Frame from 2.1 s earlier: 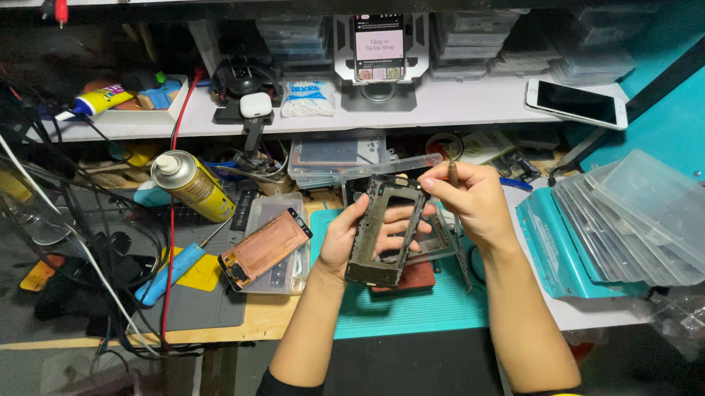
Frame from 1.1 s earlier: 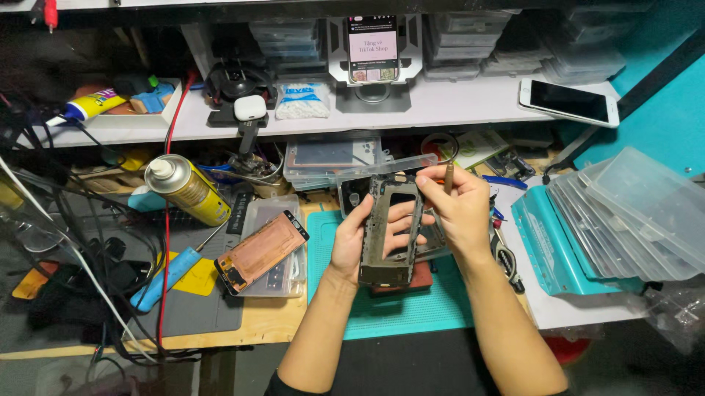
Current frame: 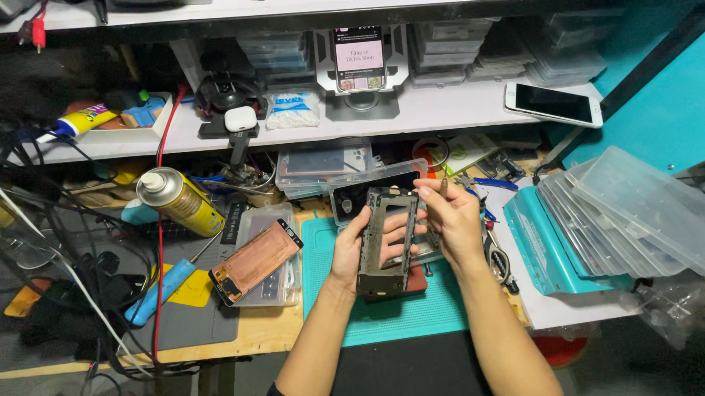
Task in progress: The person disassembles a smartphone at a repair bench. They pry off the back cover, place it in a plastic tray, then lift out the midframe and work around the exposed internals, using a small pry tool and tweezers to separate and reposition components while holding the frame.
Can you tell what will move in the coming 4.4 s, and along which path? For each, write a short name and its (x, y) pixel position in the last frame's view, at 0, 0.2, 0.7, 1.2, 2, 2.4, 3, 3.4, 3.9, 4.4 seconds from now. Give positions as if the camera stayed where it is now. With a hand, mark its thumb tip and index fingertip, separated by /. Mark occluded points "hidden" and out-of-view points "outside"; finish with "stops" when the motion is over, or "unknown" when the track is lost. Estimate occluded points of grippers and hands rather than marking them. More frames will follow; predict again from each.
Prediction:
phone midframe with blue circuit board: (389, 241) (386, 242) (387, 246) (388, 241) (375, 242) (381, 241) (368, 249) (346, 206) (377, 209) (395, 186)
metal tweezers: (443, 198) (439, 200) (436, 199) (439, 196) (435, 196) (439, 193) (421, 197) (429, 206) (441, 213) (458, 204)
left hand: (366, 205)/(414, 211) (366, 208)/(410, 212) (369, 212)/(400, 203) (368, 206)/(400, 197) (345, 202)/(403, 205) (355, 203)/(411, 210) (340, 214)/(394, 217) (356, 210)/(356, 178) (412, 225)/(389, 169) (381, 217)/(326, 178)
right hand: (421, 192)/(417, 183) (408, 192)/(413, 183) (401, 195)/(406, 192) (402, 189)/(408, 185) (409, 194)/(408, 191) (415, 192)/(414, 192) (395, 195)/(396, 195) (408, 200)/(400, 196) (426, 208)/(422, 218) (443, 192)/(438, 203)

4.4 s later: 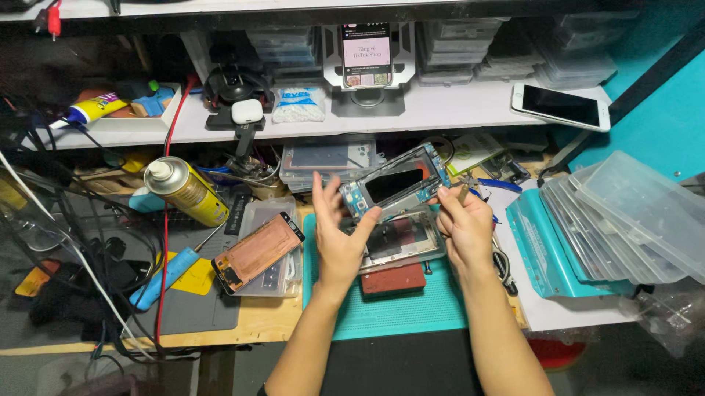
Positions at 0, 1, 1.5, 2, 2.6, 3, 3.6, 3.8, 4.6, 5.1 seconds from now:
phone midframe with blue circuit board: (395, 183) (371, 187) (369, 187) (356, 184) (333, 204) (337, 197) (328, 199) (337, 201) (342, 198) (343, 200)
metal tweezers: (458, 202) (437, 215) (436, 216) (457, 205) (435, 222) (441, 216) (414, 209) (413, 226) (400, 242) (402, 241)
left hand: (380, 212)/(328, 172) (378, 209)/(387, 206) (377, 209)/(382, 200) (365, 206)/(363, 185) (316, 213)/(330, 190) (337, 213)/(338, 185) (329, 216)/(329, 190) (328, 214)/(337, 187) (329, 219)/(343, 186) (333, 223)/(344, 187)
right hand: (444, 190)/(438, 201) (421, 204)/(417, 213) (419, 203)/(417, 213) (462, 191)/(446, 178) (429, 222)/(427, 215) (430, 216)/(431, 206) (401, 213)/(400, 201) (402, 224)/(397, 210) (385, 239)/(382, 228) (386, 238)/(385, 227)

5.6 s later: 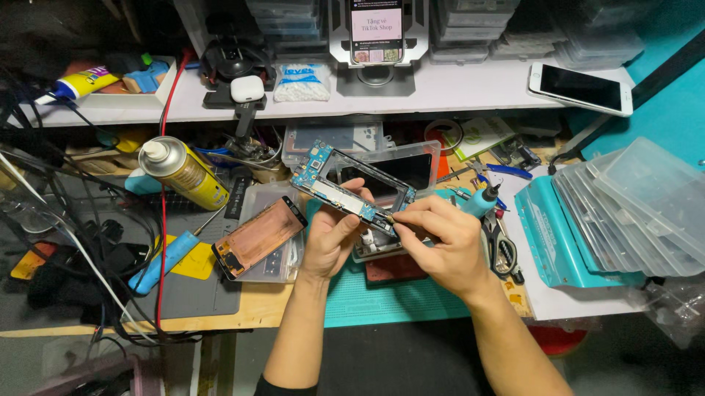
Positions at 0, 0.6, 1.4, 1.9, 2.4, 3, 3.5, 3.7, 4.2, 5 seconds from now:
phone midframe with blue circuit board: (352, 187) (351, 188) (353, 186) (351, 186) (345, 182) (344, 179) (359, 178) (364, 177) stops
metal tweezers: (416, 230) (413, 220) (412, 213) (411, 212) (411, 213) (455, 196) (425, 205) (428, 205) stops
left hand: (354, 215)/(360, 182) (345, 203)/(354, 184) (341, 193)/(358, 176) (343, 196)/(356, 175) (342, 203)/(350, 172) (345, 192)/(348, 174) (376, 199)/(365, 181) (381, 200)/(374, 190) (380, 199)/(380, 192) (372, 198)/(377, 183)
right hand: (400, 226)/(399, 215) (397, 218)/(393, 208) (396, 207)/(392, 200) (394, 208)/(390, 200) (395, 207)/(391, 199) (432, 189)/(425, 179) (399, 207)/(399, 203) (403, 200)/(403, 203) (406, 194)/(407, 202) (410, 191)/(408, 203)

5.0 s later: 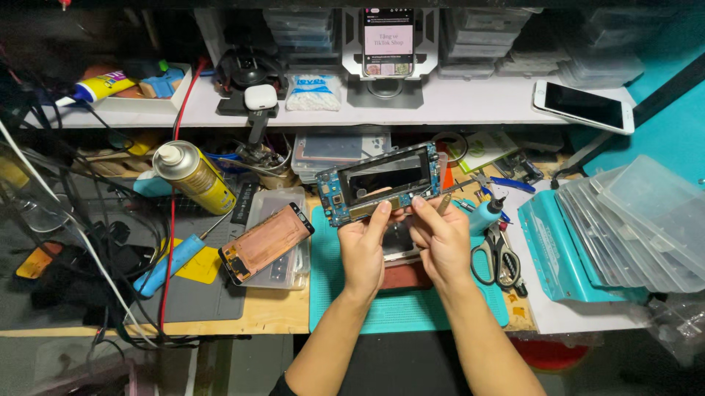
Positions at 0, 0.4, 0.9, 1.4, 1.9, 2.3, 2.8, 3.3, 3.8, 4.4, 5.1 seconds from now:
phone midframe with blue circuit board: (379, 184) (370, 180) (363, 181) (378, 185) (396, 200) (400, 214) (400, 216) (398, 218) (397, 220) (402, 221) (405, 218)
metal tweezers: (441, 210) (434, 211) (441, 199) (454, 203) (455, 203) (461, 217) (461, 223) (460, 223) (458, 224) (461, 227) (467, 226)
left hand: (385, 206)/(389, 191) (358, 203)/(371, 201) (347, 194)/(355, 196) (376, 207)/(378, 193) (369, 214)/(370, 207) (372, 225)/(369, 215) (371, 227)/(369, 219) (372, 230)/(373, 222) (371, 230)/(373, 225) (373, 233)/(368, 225) (376, 230)/(364, 217)
right hand: (421, 201)/(419, 212) (416, 200)/(408, 212) (424, 193)/(422, 197) (432, 195)/(428, 201) (415, 215)/(423, 180) (411, 215)/(418, 205) (410, 220)/(418, 209) (409, 221)/(416, 211) (408, 221)/(414, 212) (412, 224)/(420, 213) (420, 219)/(427, 208)

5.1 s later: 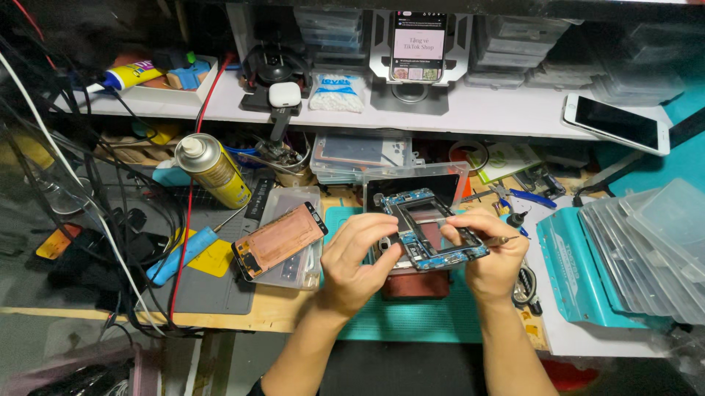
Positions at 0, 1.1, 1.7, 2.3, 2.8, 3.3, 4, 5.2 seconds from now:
phone midframe with blue circuit board: (428, 229) (453, 216) (428, 198) (417, 210) (418, 215) (421, 218) (419, 218) (415, 211)
metal tweezers: (493, 242) hidden (486, 222) (474, 249) (465, 251) (467, 253) (467, 251) (483, 230)
left hand: (400, 240)/(390, 227) (458, 243)/(451, 225) (443, 221)/(433, 194) (430, 222)/(428, 206) (427, 224)/(429, 207) (426, 225)/(433, 210) (424, 223)/(427, 212) (430, 219)/(429, 203)
right hand: (443, 231)/(452, 221) (453, 199)/(447, 195) (448, 215)/(449, 208) (445, 220)/(460, 208) (445, 221)/(457, 209) (447, 221)/(459, 212) (445, 226)/(460, 217) (447, 220)/(460, 203)

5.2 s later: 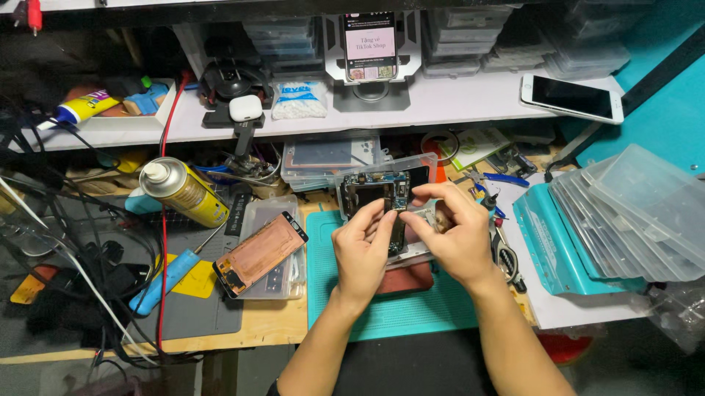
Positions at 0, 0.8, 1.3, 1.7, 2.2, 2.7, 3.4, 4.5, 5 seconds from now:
phone midframe with blue circuit board: (377, 209) (387, 210) (384, 216) (381, 215) (382, 210) (384, 192) (396, 228) stops
metal tweezers: (443, 220) (449, 210) (458, 225) (454, 232) (451, 227) (459, 201) (470, 238) hidden (450, 228)
left hand: (393, 215)/(391, 200) (404, 214)/(402, 202) (401, 222)/(397, 210) (398, 225)/(394, 211) (396, 222)/(396, 206) (396, 221)/(394, 187) (373, 239)/(382, 224) (366, 246)/(368, 227) (390, 253)/(389, 228)
right hand: (409, 214)/(418, 196) (419, 202)/(421, 202) (418, 216)/(417, 208) (415, 221)/(414, 214) (419, 213)/(418, 206) (434, 195)/(432, 209) (417, 232)/(423, 203) (406, 227)/(409, 216) (421, 214)/(417, 185)

